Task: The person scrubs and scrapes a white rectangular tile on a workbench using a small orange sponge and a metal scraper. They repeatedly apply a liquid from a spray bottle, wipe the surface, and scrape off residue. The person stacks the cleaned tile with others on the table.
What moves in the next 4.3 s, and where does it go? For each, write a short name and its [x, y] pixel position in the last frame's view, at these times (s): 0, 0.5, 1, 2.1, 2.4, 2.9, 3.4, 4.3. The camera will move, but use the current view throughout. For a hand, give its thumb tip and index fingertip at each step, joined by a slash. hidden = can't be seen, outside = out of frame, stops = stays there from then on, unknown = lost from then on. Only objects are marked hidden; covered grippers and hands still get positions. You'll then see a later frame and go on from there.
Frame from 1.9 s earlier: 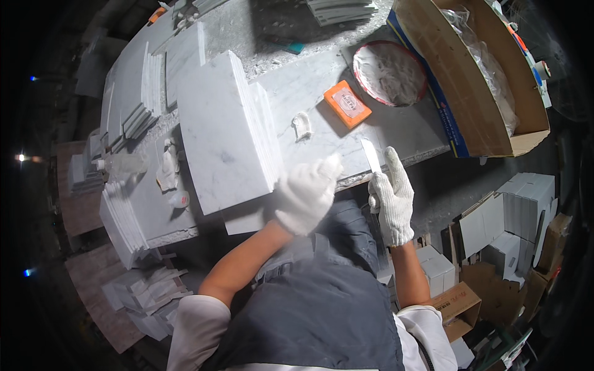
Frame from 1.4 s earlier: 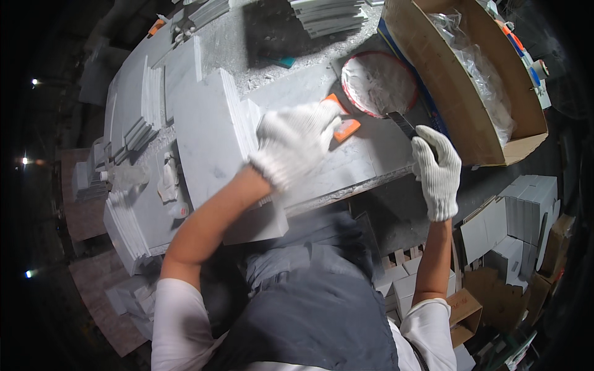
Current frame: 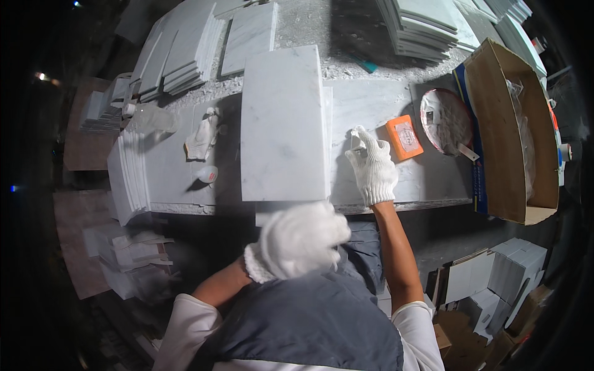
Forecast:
small white cloth wad: [357, 137] [372, 144] [377, 155] [307, 95] [312, 99] [309, 106] [280, 79] [283, 69]
left hand: [341, 257]/[344, 232] [325, 261]/[334, 245] [319, 229]/[330, 195] [302, 144]/[299, 120] [299, 146]/[301, 122] [300, 143]/[298, 122] [298, 141]/[293, 126] [298, 145]/[296, 113]
right hand: [352, 155]/[361, 137] [377, 156]/[380, 148] [376, 181]/[377, 174] [323, 111]/[321, 96] [327, 117]/[324, 104] [328, 119]/[322, 108] [296, 94]/[291, 83] [299, 81]/[288, 72]

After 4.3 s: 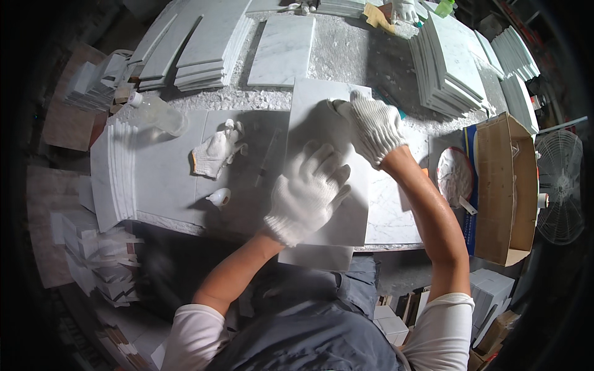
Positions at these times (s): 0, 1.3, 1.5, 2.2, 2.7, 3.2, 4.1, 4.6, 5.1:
small white cloth wad: [338, 106] [326, 109] [312, 85] [342, 118] [400, 221] [410, 224] [362, 154] [366, 136] [343, 131]
left hand: [336, 186]/[340, 155] [350, 188]/[346, 170] [349, 192]/[346, 172] [344, 185]/[346, 164] [348, 159]/[344, 130] [369, 297]/[374, 273] [324, 233]/[324, 221] stops
right hand: [348, 121]/[337, 107] [332, 115]/[329, 107] [327, 102]/[322, 92] [350, 133]/[345, 127] [401, 235]/[400, 220] [408, 239]/[409, 223] [371, 170]/[360, 156] [374, 148]/[365, 140] [352, 150]/[346, 136]

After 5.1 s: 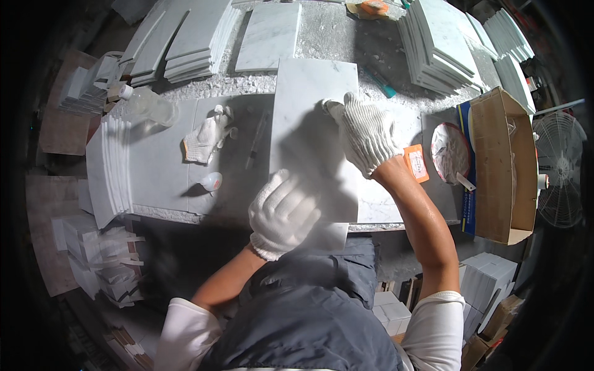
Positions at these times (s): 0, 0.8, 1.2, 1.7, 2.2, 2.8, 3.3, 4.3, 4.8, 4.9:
small white cloth wad: [329, 107] [340, 186] [370, 221] [362, 194] [344, 182] [360, 98] [355, 70] [366, 246] stops
left hand: [315, 210]/[313, 195] [315, 209]/[313, 194] [314, 205]/[313, 195] [338, 271]/[338, 257] [344, 258]/[346, 244] [325, 197]/[322, 181] [324, 195]/[323, 180] [370, 319]/[372, 307] [393, 331]/[396, 320] [395, 332]/[399, 322]
right hand: [340, 125]/[333, 112] [352, 197]/[346, 184] [379, 237]/[370, 221] [369, 209]/[359, 190] [357, 188]/[348, 176] [360, 106]/[359, 104] [365, 82]/[359, 79] [371, 256]/[367, 246] [372, 255]/[368, 238] [375, 252]/[370, 235]

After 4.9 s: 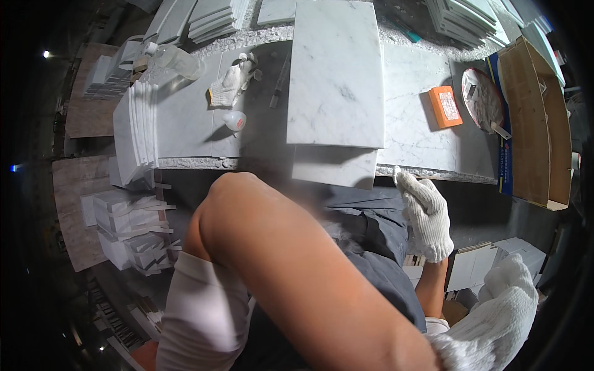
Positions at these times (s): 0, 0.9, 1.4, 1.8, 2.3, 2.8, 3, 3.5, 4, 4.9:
white rectangular marble tile: [336, 74] [337, 75] [335, 76] [325, 78] [326, 73] [315, 72] [314, 72] [308, 80] [309, 74] [348, 119]
small white cloth wad: [397, 173] [393, 69] [393, 69] [393, 69] [393, 69] [393, 69] [393, 69] [393, 69] [393, 69] hidden
left hand: [426, 295]/[431, 282] [293, 126]/[278, 108] [309, 96]/[283, 86] [297, 85]/[283, 98] [303, 88]/[295, 81] [298, 105]/[287, 87] [298, 106]/[287, 89] [293, 106]/[285, 92] [293, 105]/[284, 92] [319, 137]/[309, 122]
right hand: [406, 195]/[401, 175] [408, 114]/[410, 102] [370, 119]/[387, 94] [345, 136]/[368, 112] [365, 130]/[375, 105] [367, 128]/[371, 104] [368, 128]/[373, 105] [366, 128]/[375, 106] [369, 128]/[385, 102] [394, 111]/[404, 98]

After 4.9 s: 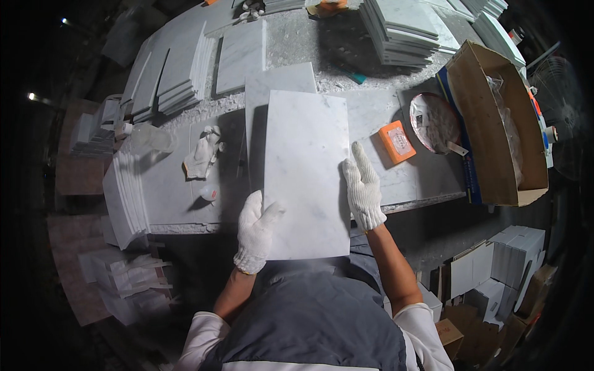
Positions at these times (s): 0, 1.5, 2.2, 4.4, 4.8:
flat metal scraper blade: [420, 117] [405, 133] [335, 135] [327, 136] [362, 145]
right hand: [344, 163]/[354, 146] [435, 136]/[432, 125] [357, 147]/[353, 138] [347, 151]/[343, 139] [369, 169]/[368, 154]

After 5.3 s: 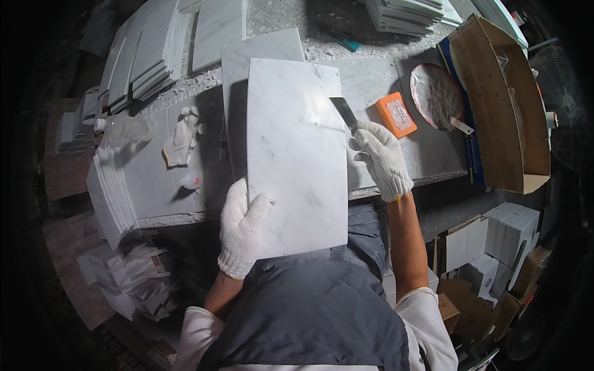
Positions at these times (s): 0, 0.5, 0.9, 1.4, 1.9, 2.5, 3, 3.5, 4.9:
white rectangular marble tile: [297, 158] [297, 156] [297, 153] [298, 154] [297, 154] [298, 153] [307, 147] [303, 148] [311, 38]
flat metal scraper blade: [345, 113] [322, 108] [418, 108] [425, 114] hidden hidden hidden hidden hidden
left hand: [265, 197]/[256, 177] [264, 194]/[259, 177] [264, 190]/[257, 175] [254, 198]/[243, 180] [268, 200]/[256, 188] [277, 210]/[262, 205] [282, 203]/[265, 195] [283, 207]/[276, 198] [366, 211]/[362, 210]
right hand: [358, 132]/[354, 127] [346, 126]/[342, 116] [433, 132]/[434, 116] [436, 123]/[434, 116] [312, 184]/[303, 156] [338, 103]/[353, 77] [359, 164]/[354, 151] [341, 167]/[337, 159] [347, 42]/[344, 46]

